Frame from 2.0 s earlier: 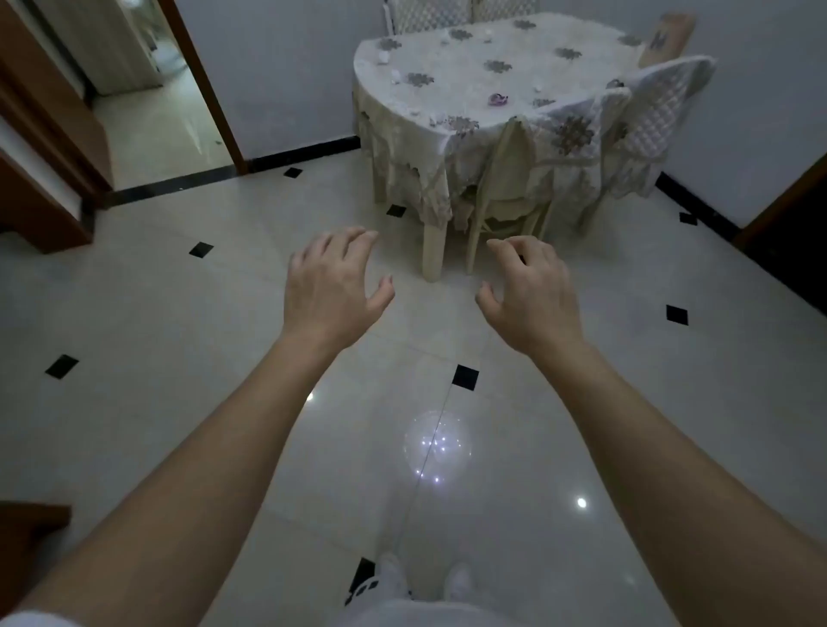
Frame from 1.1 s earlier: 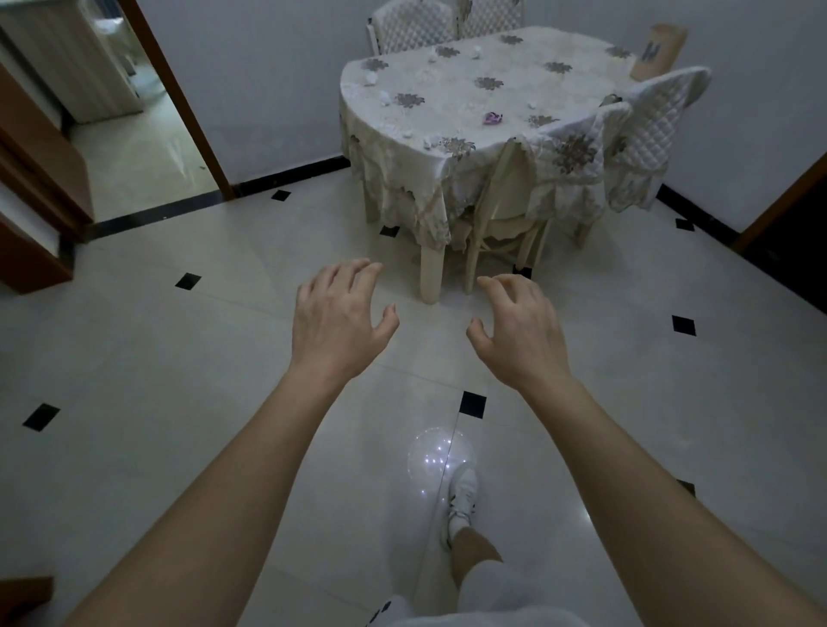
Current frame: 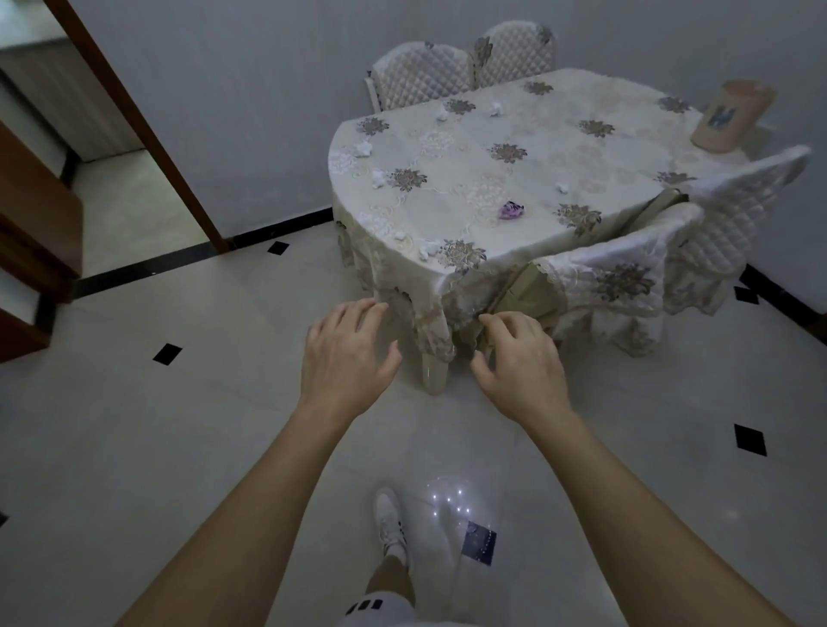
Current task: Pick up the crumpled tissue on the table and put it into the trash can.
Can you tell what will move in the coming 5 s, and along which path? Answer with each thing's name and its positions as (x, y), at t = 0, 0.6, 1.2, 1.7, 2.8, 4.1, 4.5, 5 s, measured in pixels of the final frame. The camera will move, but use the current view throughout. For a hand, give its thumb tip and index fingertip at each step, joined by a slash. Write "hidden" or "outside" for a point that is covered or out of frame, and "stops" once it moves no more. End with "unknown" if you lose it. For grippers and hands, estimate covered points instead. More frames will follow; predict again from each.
small crumpled white tissue: (399, 235) (399, 235) (399, 235) (399, 235) (406, 231) (468, 119) (526, 152) (625, 196)
large crumpled white tissue: (428, 251) (428, 251) (428, 251) (428, 251) (426, 250) (516, 131) (564, 188) (657, 261)
left hand: (391, 344)/(378, 310) (366, 226)/(361, 206) (400, 214)/(398, 201) (398, 231)/(396, 217) (404, 232)/(405, 233) (468, 122)/(464, 127) (526, 154)/(520, 161) (620, 202)/(613, 204)
right hand: (483, 358)/(488, 327) (440, 240)/(445, 218) (453, 224)/(455, 208) (436, 226)/(440, 223) (423, 250)/(426, 253) (506, 129)/(510, 126) (554, 184)/(556, 187) (645, 253)/(644, 258)

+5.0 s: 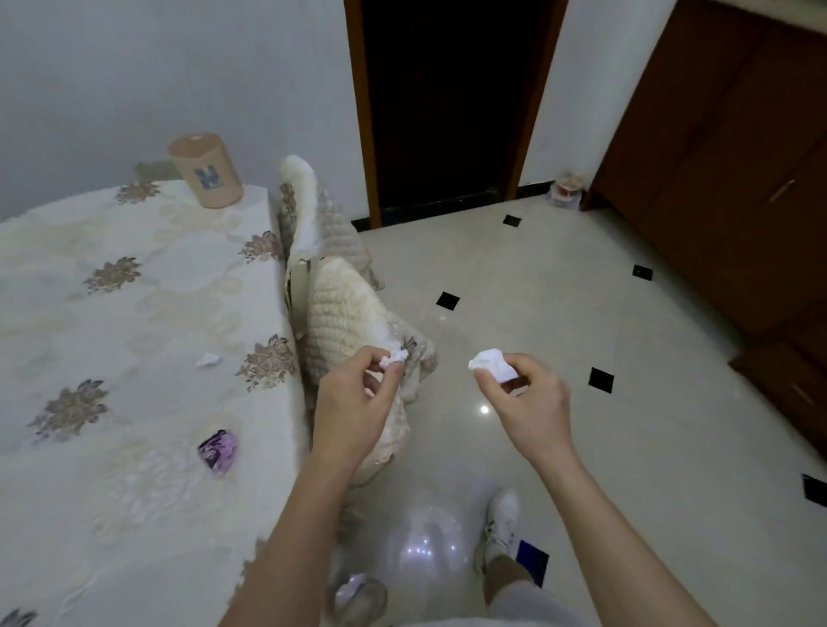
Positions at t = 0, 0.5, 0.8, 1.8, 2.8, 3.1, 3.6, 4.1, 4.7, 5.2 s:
small crumpled white tissue: (394, 356) (473, 234) (463, 215) (373, 110) (292, 69) (249, 67) (171, 75) (154, 105) (192, 125) (205, 131)
large crumpled white tissue: (492, 365) (533, 247) (516, 225) (413, 122) (322, 85) (276, 79) (194, 94) (146, 144) (165, 177) (201, 186)
left hand: (397, 364)/(396, 372) (482, 235)/(480, 245) (470, 214)/(470, 222) (377, 103)/(376, 108) (297, 62)/(299, 66) (253, 58)/(256, 65) (174, 66)/(179, 72) (156, 99)/(165, 102) (196, 123)/(205, 122) (198, 128)/(188, 138)
right hand: (479, 370)/(485, 375) (533, 240)/(542, 247) (518, 214)/(531, 221) (408, 100)/(413, 105) (321, 60)/(327, 63) (273, 51)/(280, 57) (191, 63)/(199, 66) (148, 97)/(149, 94) (168, 118)/(158, 127) (181, 124)/(164, 135)

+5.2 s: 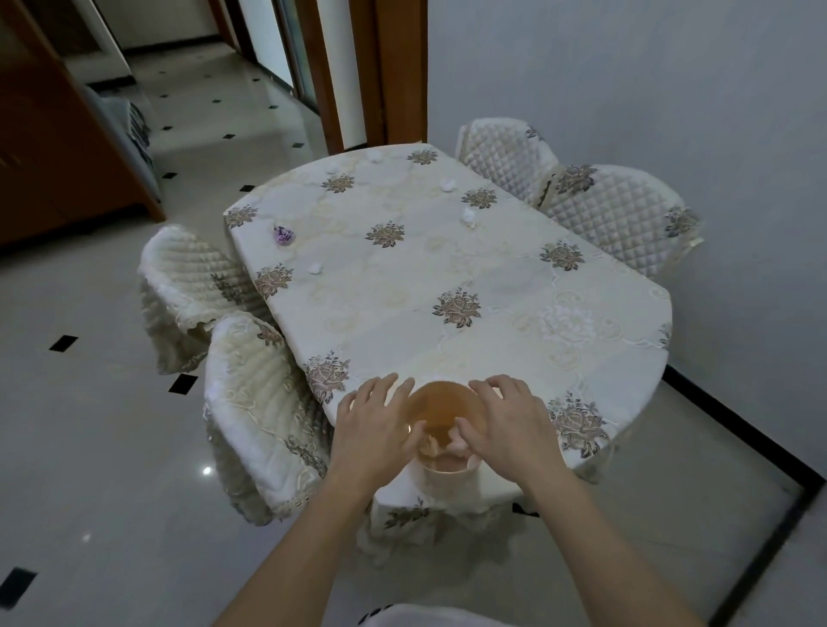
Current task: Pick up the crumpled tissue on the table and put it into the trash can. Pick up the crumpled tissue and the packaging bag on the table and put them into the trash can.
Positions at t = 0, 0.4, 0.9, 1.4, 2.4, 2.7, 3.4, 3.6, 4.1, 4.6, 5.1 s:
left hand: (422, 421)/(408, 382) (415, 390)/(399, 360) (294, 422)/(272, 397) (71, 541)/(31, 522) outside outside (17, 211)/(18, 207) (69, 190)/(75, 186) (165, 156)/(177, 153) (236, 194)/(248, 191) (272, 228)/(289, 222)
right hand: (462, 422)/(474, 395) (459, 393)/(467, 361) (363, 406)/(363, 368) (179, 482)/(171, 442) outside outside (81, 216)/(91, 207) (120, 200)/(130, 192) (188, 176)/(203, 172) (241, 237)/(257, 234) (294, 260)/(313, 261)

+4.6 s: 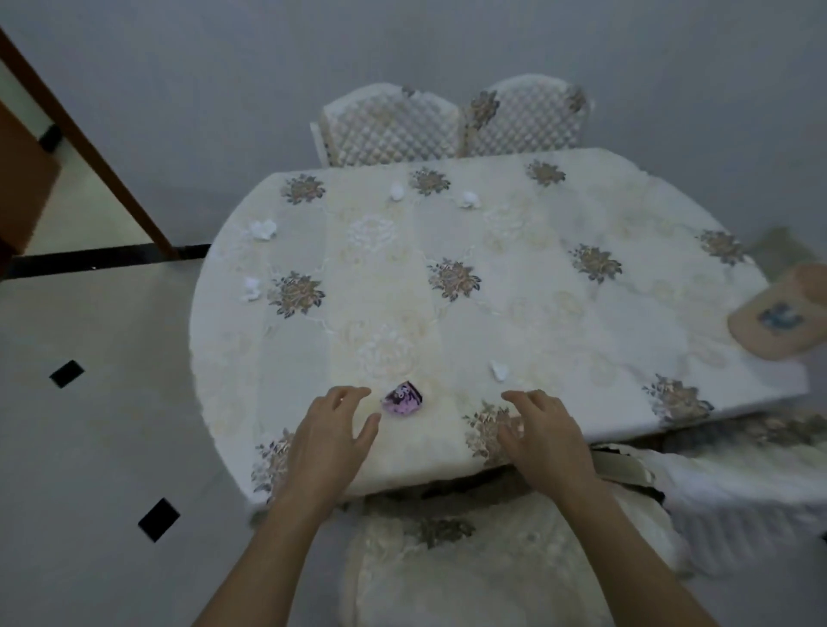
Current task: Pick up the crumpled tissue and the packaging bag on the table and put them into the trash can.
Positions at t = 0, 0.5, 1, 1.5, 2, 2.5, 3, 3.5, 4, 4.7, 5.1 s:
purple packaging bag: (402, 398) (402, 398) (409, 399) (420, 365) (466, 336) (592, 473) outside outside outside outside outside
tiny crumpled white tissue: (499, 371) (499, 371) (495, 373) (501, 353) (536, 334) (696, 531) outside outside outside outside outside
left hand: (373, 419)/(366, 398) (405, 402)/(391, 377) (407, 400)/(402, 395) (416, 367)/(415, 374) (456, 339)/(460, 349) (585, 474)/(579, 488) outside outside outside outside outside
right hand: (502, 431)/(506, 404) (500, 386)/(508, 363) (495, 379)/(499, 375) (494, 349)/(495, 354) (526, 333)/(530, 348) (685, 535)/(685, 557) outside outside outside outside outside

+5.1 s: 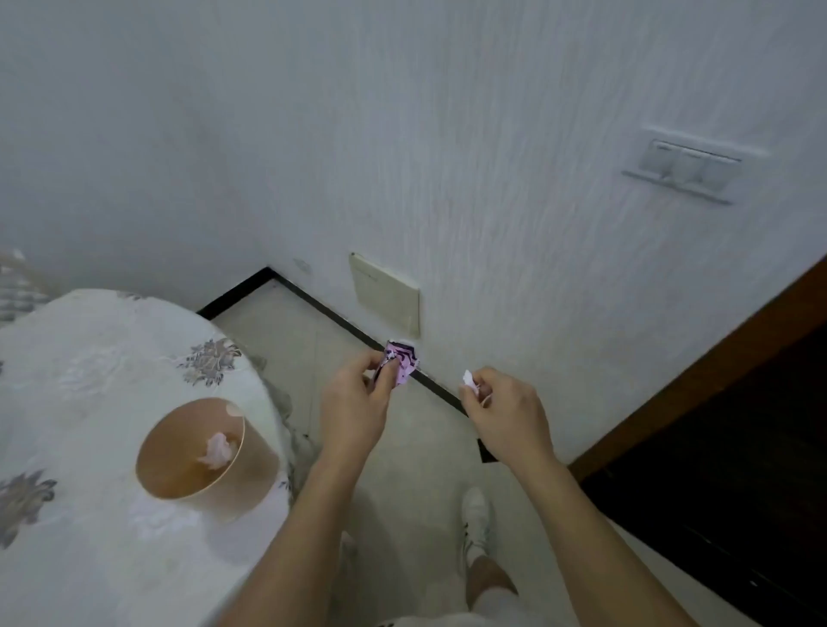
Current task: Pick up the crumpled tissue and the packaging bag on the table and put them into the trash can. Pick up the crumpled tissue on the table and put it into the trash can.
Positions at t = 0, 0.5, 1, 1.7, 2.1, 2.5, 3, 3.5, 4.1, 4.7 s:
purple packaging bag: (399, 361) (306, 293) (184, 408) (182, 454) (208, 480) (208, 480) (208, 480) hidden hidden hidden
tiny crumpled white tissue: (470, 381) (365, 261) (242, 330) (163, 406) hidden hidden hidden hidden hidden hidden
left hand: (393, 362)/(394, 374) (304, 282)/(307, 289) (184, 395)/(189, 397) (158, 442)/(140, 465) (155, 440)/(109, 458) (109, 434)/(53, 454) (13, 610)/outside outside unknown
right hand: (465, 382)/(475, 404) (362, 262)/(384, 273) (243, 332)/(256, 334) (160, 412)/(160, 407) (186, 412)/(167, 400) (152, 389)/(119, 374) (74, 497)/(19, 493) outside outside unknown

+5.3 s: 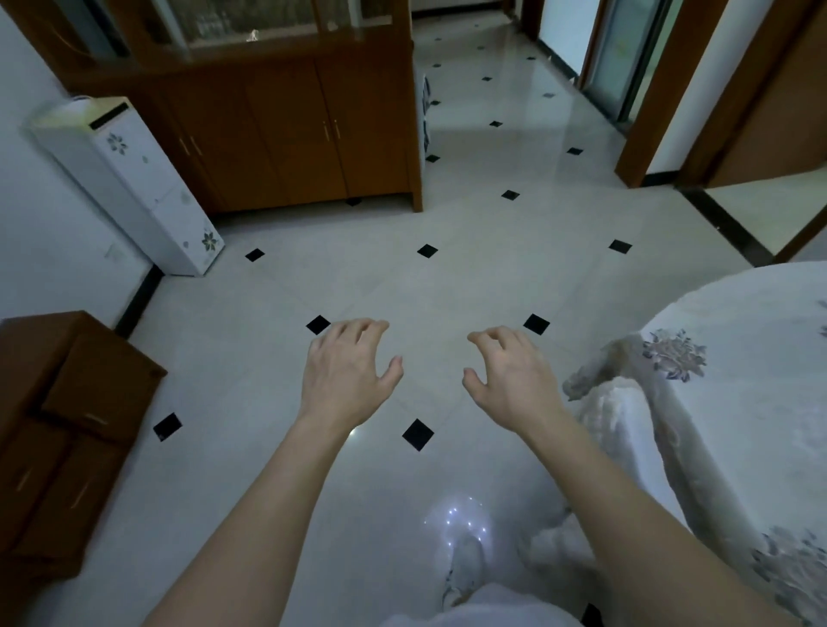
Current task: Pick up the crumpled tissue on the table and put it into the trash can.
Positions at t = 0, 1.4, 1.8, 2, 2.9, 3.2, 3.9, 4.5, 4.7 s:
left hand: (395, 360)/(379, 334) (593, 129)/(595, 121) (692, 112)/(695, 104) (754, 98)/(760, 88) outside outside outside outside outside
right hand: (470, 372)/(476, 343) (630, 170)/(646, 162) (719, 154)/(737, 149) (780, 134)/(799, 129) outside outside outside outside outside

